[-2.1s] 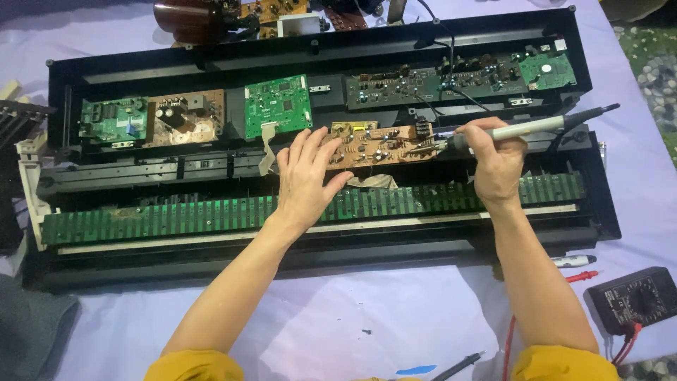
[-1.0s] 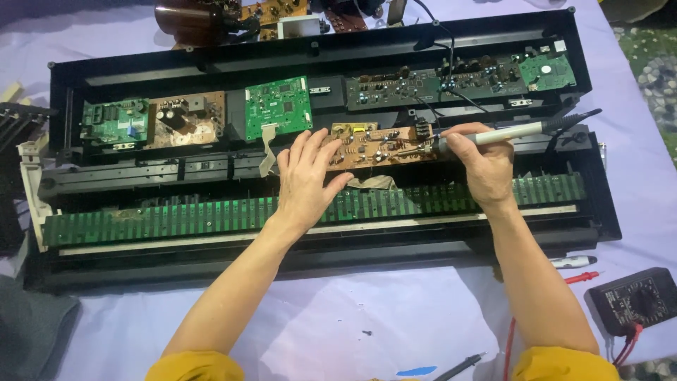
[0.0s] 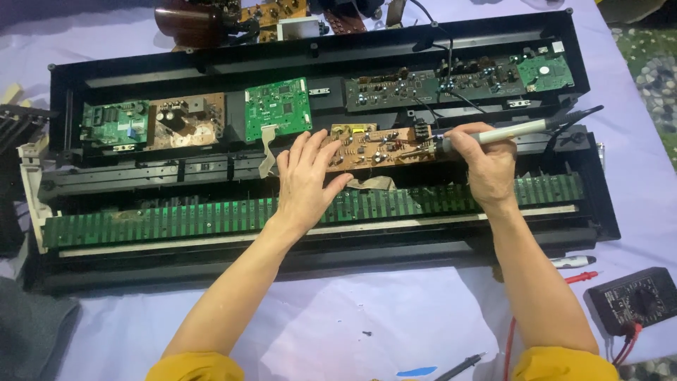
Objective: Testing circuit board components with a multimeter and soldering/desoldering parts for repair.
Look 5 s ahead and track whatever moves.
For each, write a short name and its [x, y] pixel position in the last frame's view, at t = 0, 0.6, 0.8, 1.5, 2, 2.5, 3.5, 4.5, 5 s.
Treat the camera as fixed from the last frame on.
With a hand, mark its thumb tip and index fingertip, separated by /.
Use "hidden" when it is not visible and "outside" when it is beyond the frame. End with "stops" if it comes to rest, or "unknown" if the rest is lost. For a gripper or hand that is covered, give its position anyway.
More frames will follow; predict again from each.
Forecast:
white-handled soldering iron: [495, 134] [507, 133] [504, 134] [518, 130] [518, 131] [532, 126] stops
right hand: [449, 131]/[446, 133] [462, 129]/[456, 134] [459, 129]/[455, 133] [476, 125]/[467, 133] [477, 124]/[468, 133] [490, 119]/[483, 127] stops

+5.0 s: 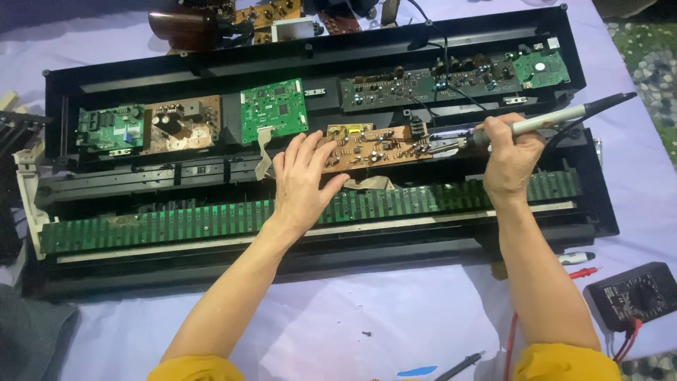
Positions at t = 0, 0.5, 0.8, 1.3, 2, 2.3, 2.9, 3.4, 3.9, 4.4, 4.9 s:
white-handled soldering iron: [527, 125] [530, 125] [536, 124] [535, 125] [527, 124] [541, 124] [527, 123] stops
right hand: [485, 116]/[476, 128] [491, 116]/[482, 127] [495, 117]/[486, 128] [493, 117]/[484, 127] [487, 114]/[478, 127] [501, 111]/[489, 125] [488, 113]/[480, 123] [484, 113]/[475, 124] [487, 111]/[478, 121] stops

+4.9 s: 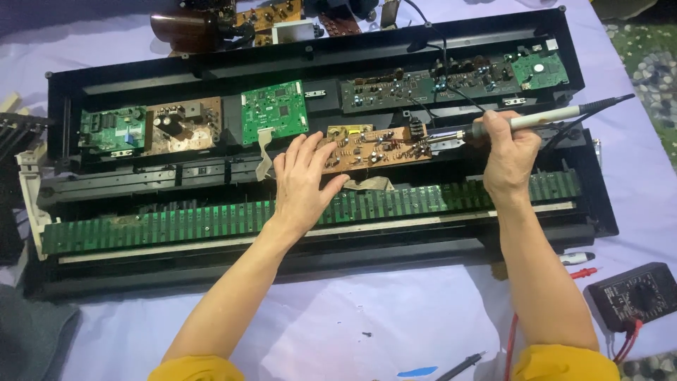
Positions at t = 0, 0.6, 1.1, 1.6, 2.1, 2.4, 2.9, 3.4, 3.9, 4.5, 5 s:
left hand: [347, 177]/[333, 146] [347, 177]/[333, 146] [347, 177]/[333, 145] [347, 178]/[333, 146] [347, 177]/[333, 146] [347, 178]/[333, 146] [347, 178]/[334, 145] [347, 178]/[334, 146] [346, 172]/[333, 145] [329, 165]/[333, 146] [327, 167]/[333, 146]

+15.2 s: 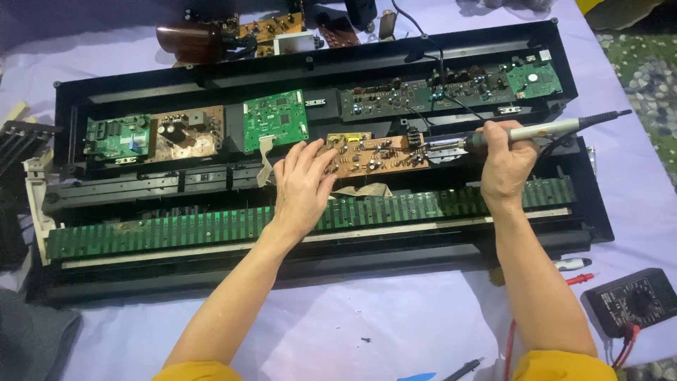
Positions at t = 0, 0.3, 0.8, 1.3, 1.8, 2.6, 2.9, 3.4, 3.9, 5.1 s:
right hand: [488, 123]/[477, 132] [493, 122]/[482, 132] [480, 123]/[471, 132] [474, 123]/[468, 132] [484, 125]/[478, 135] [483, 124]/[476, 135] [491, 123]/[484, 134] [478, 123]/[473, 132] [469, 124]/[467, 130] [482, 122]/[476, 131]

